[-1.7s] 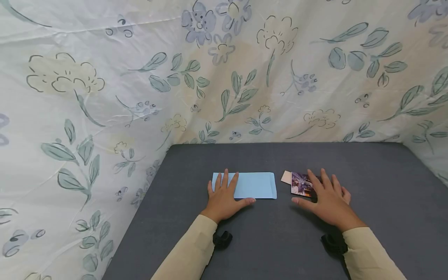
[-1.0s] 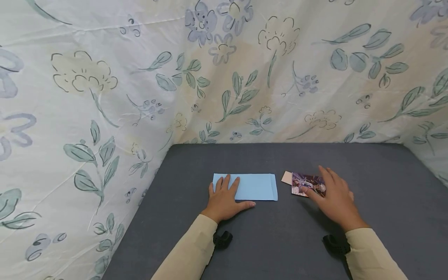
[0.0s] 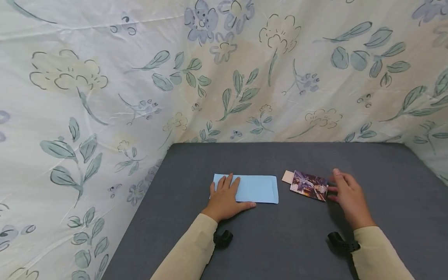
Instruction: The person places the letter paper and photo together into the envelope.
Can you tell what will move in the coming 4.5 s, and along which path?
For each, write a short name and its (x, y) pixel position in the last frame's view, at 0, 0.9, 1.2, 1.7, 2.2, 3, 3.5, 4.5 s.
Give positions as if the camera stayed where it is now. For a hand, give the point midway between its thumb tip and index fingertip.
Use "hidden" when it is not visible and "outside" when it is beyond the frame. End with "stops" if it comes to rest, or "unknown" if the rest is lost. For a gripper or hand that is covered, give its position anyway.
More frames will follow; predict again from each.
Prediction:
purple illustrated photo: (309, 186) (309, 186) (310, 185) (307, 185) (308, 184) (306, 183) (300, 186) (291, 189)
right hand: (336, 172) (329, 178) (326, 182) (325, 182) (326, 184) (323, 182) (317, 186) (309, 188)

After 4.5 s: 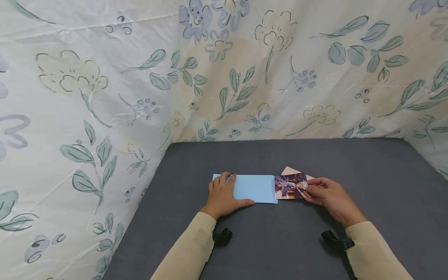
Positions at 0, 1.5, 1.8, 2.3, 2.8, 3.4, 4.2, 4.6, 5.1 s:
purple illustrated photo: (290, 187) (284, 193) (284, 191) (283, 190) (280, 194) (278, 192) (277, 194) (276, 195) (277, 191)
right hand: (308, 186) (302, 195) (302, 192) (300, 193) (298, 197) (297, 195) (295, 197) (294, 198) (294, 194)

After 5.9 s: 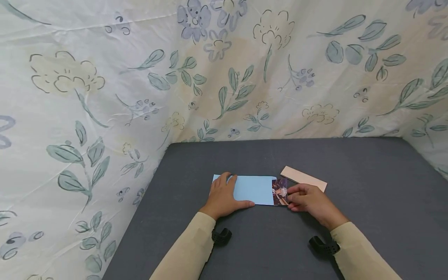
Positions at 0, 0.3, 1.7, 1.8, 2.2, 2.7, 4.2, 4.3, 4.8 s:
right hand: (288, 196) (287, 197) (283, 198) (283, 199) (282, 199) (282, 196) (279, 200) (278, 199) (275, 197)

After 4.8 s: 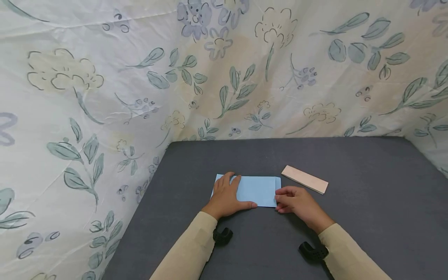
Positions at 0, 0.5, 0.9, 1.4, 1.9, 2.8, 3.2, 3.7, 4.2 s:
right hand: (276, 197) (289, 187) (307, 175) (322, 173) (336, 171) (327, 176) (324, 183) (321, 182) (324, 174)

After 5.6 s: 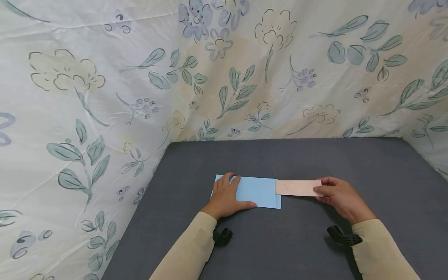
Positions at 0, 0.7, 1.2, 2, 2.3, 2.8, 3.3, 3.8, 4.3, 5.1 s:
folded peach letter paper: (299, 188) (296, 187) (296, 188) (287, 186) (284, 186) (284, 187) (281, 189) stops
right hand: (315, 186) (315, 182) (315, 183) (311, 183) (309, 183) (306, 187) (305, 189) (304, 186) stops

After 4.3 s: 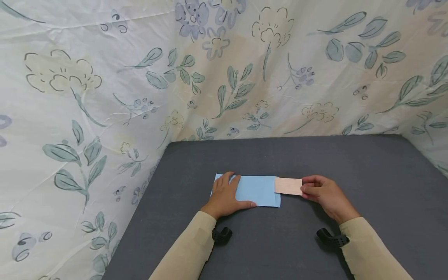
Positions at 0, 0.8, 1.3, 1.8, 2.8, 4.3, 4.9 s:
right hand: (302, 184) (301, 186) (300, 186) (298, 186) (295, 187) (289, 184) (286, 186)

